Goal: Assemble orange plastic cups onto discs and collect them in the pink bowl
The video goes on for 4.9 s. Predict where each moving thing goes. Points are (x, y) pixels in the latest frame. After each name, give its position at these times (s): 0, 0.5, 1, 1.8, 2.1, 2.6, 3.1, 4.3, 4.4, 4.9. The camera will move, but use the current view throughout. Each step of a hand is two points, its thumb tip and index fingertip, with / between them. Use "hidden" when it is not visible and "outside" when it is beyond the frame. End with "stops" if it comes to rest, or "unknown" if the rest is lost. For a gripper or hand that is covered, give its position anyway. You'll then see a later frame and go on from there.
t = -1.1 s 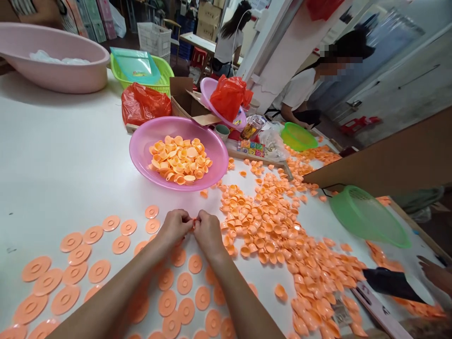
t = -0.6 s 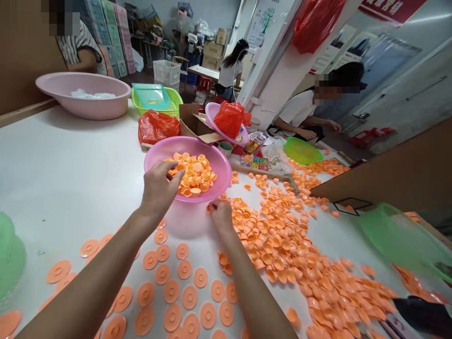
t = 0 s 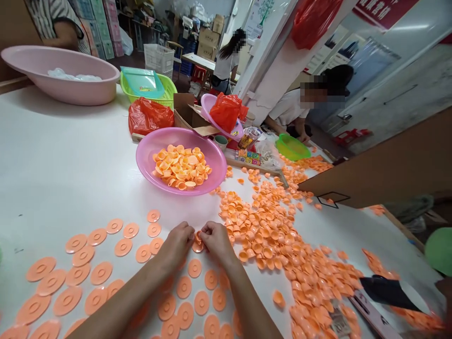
small orange plastic cup: hidden hidden hidden hidden hidden (208, 233) (195, 235) hidden hidden hidden
small orange plastic cup: hidden hidden hidden hidden hidden hidden hidden (216, 237) (213, 243) (210, 254)
orange plastic disc: hidden hidden hidden hidden hidden hidden hidden (182, 268) (180, 268) (185, 254)
left hand: (191, 237)/(191, 243) (184, 240)/(190, 243) (186, 242)/(194, 240) (192, 230)/(193, 235) (167, 180)/(169, 181) (190, 234)/(193, 238) (193, 240)/(197, 235) (185, 245)/(190, 244) (173, 259)/(184, 254) (181, 256)/(185, 253)
right hand: (203, 235)/(203, 236) (200, 239)/(200, 242) (199, 239)/(196, 242) (208, 235)/(202, 234) (230, 230)/(222, 227) (210, 232)/(207, 234) (202, 235)/(198, 237) (211, 238)/(211, 237) (208, 242)/(207, 238) (200, 252)/(200, 245)

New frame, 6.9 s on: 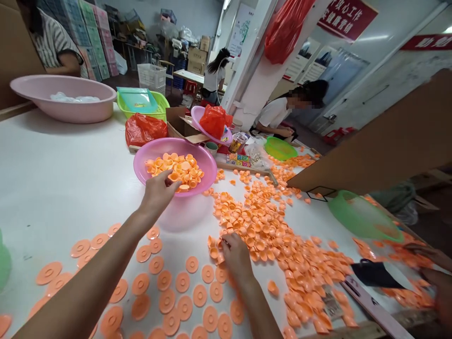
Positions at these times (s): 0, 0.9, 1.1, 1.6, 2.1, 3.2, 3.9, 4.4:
small orange plastic cup: (221, 243) (196, 258) (195, 256) hidden hidden hidden hidden hidden
small orange plastic cup: hidden hidden hidden (219, 239) (207, 267) hidden hidden hidden
small orange plastic cup: hidden hidden hidden hidden hidden (230, 272) (218, 264) (215, 268)
left hand: (180, 183)/(178, 179) (189, 258)/(190, 261) (190, 260)/(188, 266) (191, 208)/(191, 204) (198, 266)/(200, 275) (208, 249)/(210, 255) (214, 268)/(216, 265) (209, 261)/(211, 261)
right hand: (227, 241)/(220, 239) (201, 259)/(198, 263) (200, 257)/(195, 263) (221, 241)/(219, 245) (213, 268)/(213, 273) (233, 266)/(231, 270) (225, 269)/(224, 273) (222, 256)/(222, 268)

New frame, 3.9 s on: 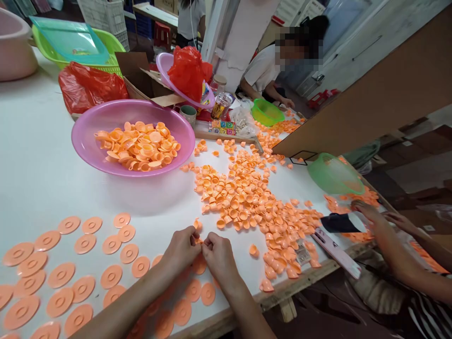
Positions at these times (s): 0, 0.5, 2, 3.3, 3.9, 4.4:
small orange plastic cup: hidden hidden hidden hidden (256, 250) (250, 259)
left hand: (195, 247)/(198, 244) (189, 243)/(191, 242) (212, 245)/(210, 250) (207, 242)/(208, 248) (212, 239)/(213, 243) (146, 144)/(130, 126)
right hand: (207, 246)/(206, 251) (203, 236)/(203, 247) (221, 242)/(218, 249) (219, 239)/(222, 244) (218, 238)/(218, 244) (252, 255)/(251, 259)

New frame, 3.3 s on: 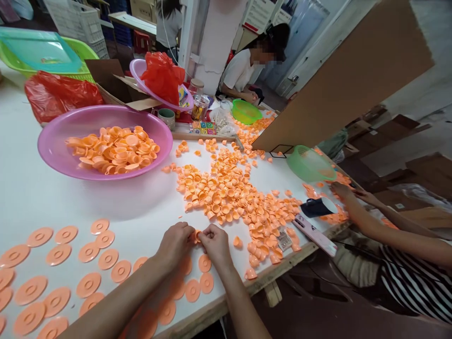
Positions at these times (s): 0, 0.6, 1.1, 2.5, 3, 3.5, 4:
small orange plastic cup: hidden (237, 239) (233, 248) (198, 244) (164, 196) (170, 231) (164, 262)
orange plastic disc: (205, 263) (205, 263) (205, 263) (197, 249) (166, 195) (177, 227) (168, 250)
left hand: (191, 238)/(192, 244) (195, 234)/(196, 238) (115, 144)/(98, 128) (193, 246)/(194, 253) (167, 198)/(163, 198) (168, 230)/(168, 233) (160, 266)/(170, 251)
right hand: (202, 233)/(205, 237) (201, 233)/(201, 238) (234, 245)/(233, 248) (201, 246)/(201, 253) (215, 214)/(210, 212) (185, 242)/(190, 223) (170, 271)/(172, 243)

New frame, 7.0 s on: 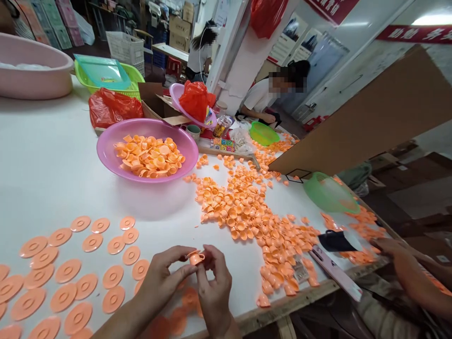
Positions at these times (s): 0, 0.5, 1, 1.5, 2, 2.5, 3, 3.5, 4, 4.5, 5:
small orange plastic cup: (196, 259) (191, 264) (158, 168) hidden hidden hidden hidden hidden hidden hidden hidden
orange plastic disc: (194, 253) (190, 257) (160, 166) hidden hidden hidden hidden hidden hidden hidden hidden
small orange plastic cup: hidden hidden (205, 217) (216, 241) (190, 249) (186, 248) (184, 251) hidden hidden hidden hidden
orange plastic disc: (181, 276) (181, 276) (181, 276) (187, 268) (183, 252) (184, 251) (183, 255) hidden hidden hidden hidden
small orange plastic cup: hidden hidden hidden hidden hidden hidden hidden (209, 229) (185, 252) (177, 258) (174, 261)
left hand: (196, 262)/(199, 255) (187, 266)/(196, 252) (163, 169)/(161, 169) (181, 270)/(188, 271) (180, 255)/(184, 251) (182, 247)/(182, 253) (181, 250)/(180, 257) (159, 205)/(161, 202) (183, 254)/(187, 241) (178, 263)/(182, 257) (170, 262)/(177, 256)
right hand: (203, 259)/(202, 247) (196, 262)/(192, 257) (209, 220)/(201, 212) (210, 242)/(214, 237) (192, 249)/(191, 249) (188, 248)/(189, 251) (184, 248)/(183, 253) (204, 230)/(203, 227) (185, 244)/(187, 247) (177, 254)/(181, 254) (179, 252)/(179, 254)

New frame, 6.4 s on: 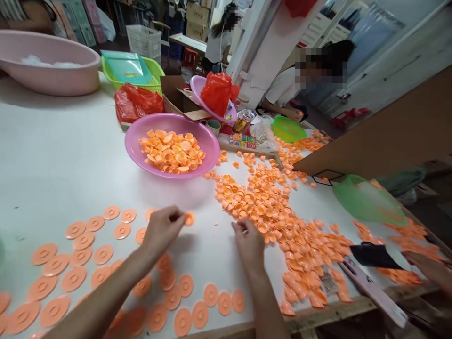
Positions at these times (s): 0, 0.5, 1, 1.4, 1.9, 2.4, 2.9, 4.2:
small orange plastic cup: hidden (248, 276) (232, 263) (211, 242) (210, 238) hidden hidden hidden
orange plastic disc: (210, 295) (211, 294) (208, 243) (207, 244) (207, 241) hidden hidden hidden
small orange plastic cup: hidden hidden hidden hidden hidden (237, 247) (225, 296) (221, 262)
orange plastic disc: hidden hidden (210, 294) (210, 294) (210, 294) (210, 294) (218, 294) (220, 265)
left hand: (183, 213)/(182, 221) (217, 287)/(221, 290) (208, 248)/(213, 242) (206, 243)/(208, 248) (208, 240)/(207, 246) (185, 163)/(181, 157) (216, 295)/(220, 293) (217, 265)/(216, 272)
right hand: (232, 222)/(234, 225) (249, 270)/(250, 270) (235, 259)/(234, 261) (215, 241)/(215, 245) (214, 240)/(212, 246) (241, 245)/(240, 247) (230, 292)/(229, 299) (223, 267)/(223, 271)

